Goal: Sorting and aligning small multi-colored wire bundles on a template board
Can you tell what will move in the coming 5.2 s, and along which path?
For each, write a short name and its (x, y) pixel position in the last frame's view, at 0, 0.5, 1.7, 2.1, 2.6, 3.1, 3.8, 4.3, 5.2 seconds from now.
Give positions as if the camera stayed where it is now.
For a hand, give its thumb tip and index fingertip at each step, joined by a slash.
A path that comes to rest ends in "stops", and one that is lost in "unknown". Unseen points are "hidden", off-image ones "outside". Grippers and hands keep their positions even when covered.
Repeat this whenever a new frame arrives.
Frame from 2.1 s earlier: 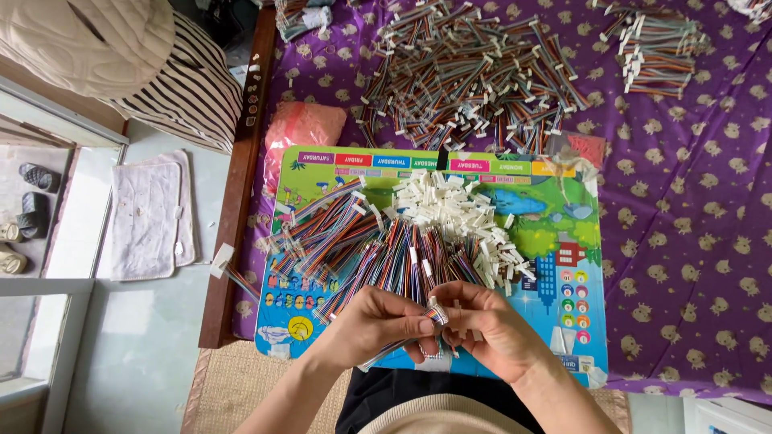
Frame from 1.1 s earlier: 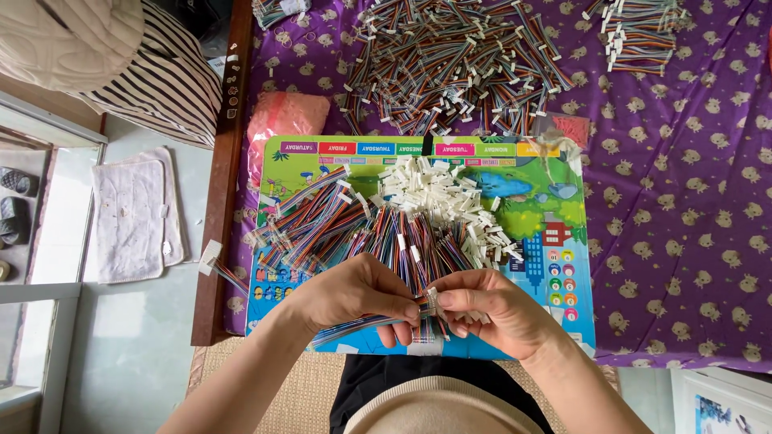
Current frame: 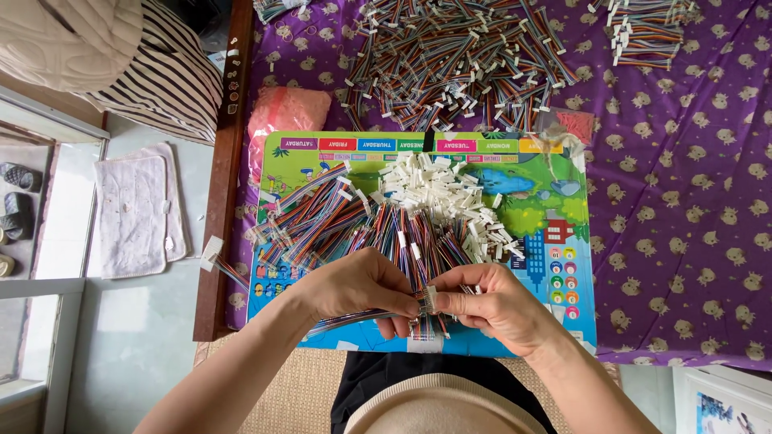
multi-colored wire bundle: (364, 316) (374, 309) (405, 288) (402, 294) (398, 289) (309, 187) hidden hidden hidden
small white plastic connector: (432, 298) (430, 296) (430, 287) (429, 293) (426, 284) (343, 165) hidden hidden hidden
left hand: (419, 317)/(417, 318) (417, 312)/(415, 318) (422, 291)/(409, 314) (418, 292)/(414, 316) (413, 291)/(402, 306) (349, 219)/(344, 190) (349, 299)/(340, 316) (397, 316)/(399, 302) (386, 243)/(401, 235)
right hand: (433, 300)/(427, 292) (432, 297)/(428, 292) (431, 293)/(428, 282) (421, 292)/(419, 283) (425, 286)/(422, 278) (469, 257)/(459, 266) (405, 301)/(390, 312) (419, 310)/(419, 318) (420, 344)/(408, 348)

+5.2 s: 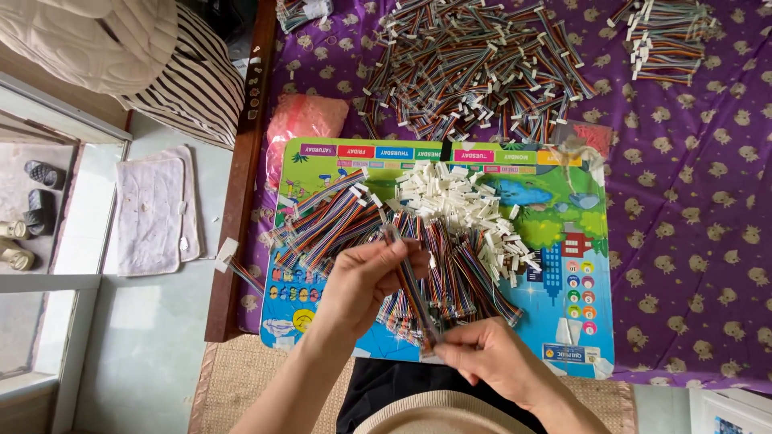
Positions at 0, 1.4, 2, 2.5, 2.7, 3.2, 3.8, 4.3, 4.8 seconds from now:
multi-colored wire bundle: (411, 287) (424, 340) (419, 337) (417, 344) (411, 330) (405, 323) (414, 337) (394, 335) (388, 330)
left hand: (404, 250)/(419, 244) (448, 314)/(453, 324) (445, 308)/(447, 327) (450, 314)/(454, 324) (450, 291)/(458, 297) (436, 294)/(447, 301) (454, 323)/(460, 332) (447, 333)/(442, 344) (442, 327)/(439, 338)
right hand: (434, 354)/(423, 358) (460, 265)/(438, 287) (450, 274)/(479, 315) (438, 284)/(429, 289) (447, 273)/(446, 282) (467, 288)/(450, 259) (460, 325)/(449, 309) (467, 320)/(460, 308) (464, 320)/(455, 307)

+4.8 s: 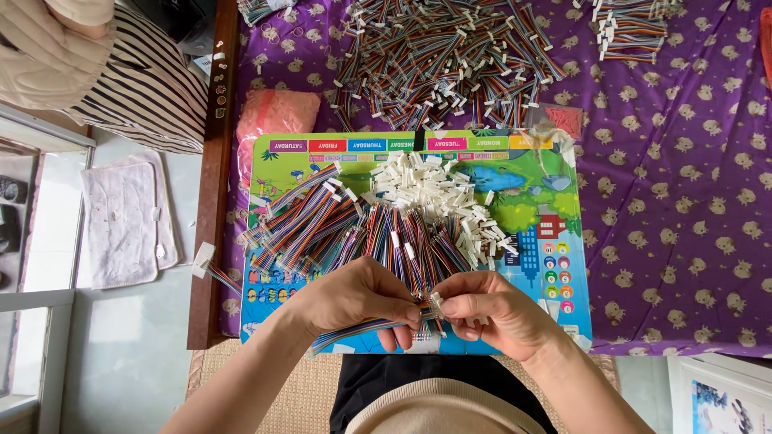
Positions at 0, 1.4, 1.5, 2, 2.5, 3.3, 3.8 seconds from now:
multi-colored wire bundle: (368, 325) (366, 320) (364, 319) (359, 319) (369, 315) (391, 299) (396, 298)
left hand: (420, 318)/(419, 329) (416, 318)/(413, 327) (415, 315)/(412, 326) (412, 313)/(409, 324) (415, 307)/(407, 321) stops
right hand: (445, 310)/(436, 297) (436, 307)/(430, 295) (435, 308)/(429, 296) (433, 311)/(427, 301) (427, 305)/(425, 299) stops

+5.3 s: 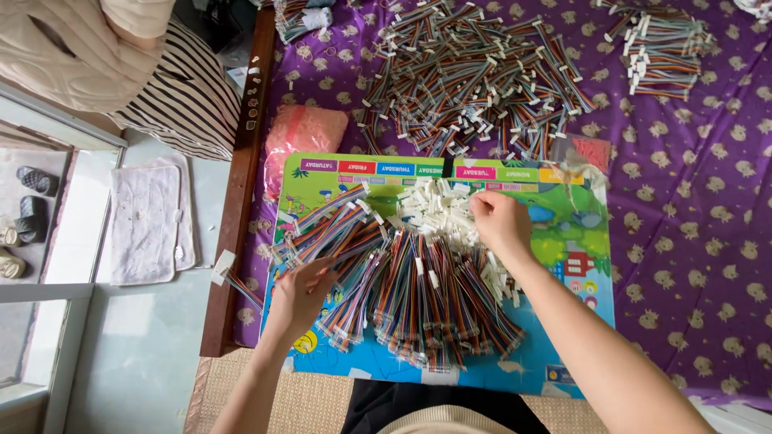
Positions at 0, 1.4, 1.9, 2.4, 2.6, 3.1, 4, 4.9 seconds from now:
multi-colored wire bundle: hidden hidden hidden (375, 276) (381, 280) (417, 285) (425, 269) (436, 353)
handful of white plastic connectors: (473, 205) (489, 218) (521, 240) (516, 257) (520, 261) (512, 266) hidden hidden
left hand: (334, 272)/(335, 258) (341, 312)/(340, 309) (363, 319)/(358, 313) (368, 291)/(371, 309) (363, 306)/(363, 328) (417, 319)/(416, 346) (442, 289)/(445, 306) (485, 321)/(453, 351)
right hand: (470, 204)/(468, 206) (476, 189)/(473, 198) (526, 222)/(503, 222) (524, 232)/(511, 229) (522, 229)/(516, 229) (503, 224)/(494, 218) (445, 331)/(454, 346) (454, 287)/(445, 298)

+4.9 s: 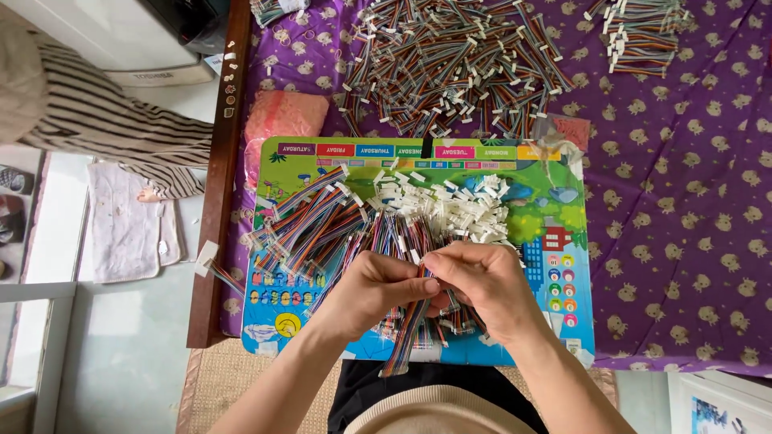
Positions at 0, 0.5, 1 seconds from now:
left hand: (455, 288)/(424, 318) (454, 297)/(423, 327) (439, 305)/(434, 323)
right hand: (428, 259)/(421, 271) (428, 266)/(418, 275) (427, 265)/(427, 290)

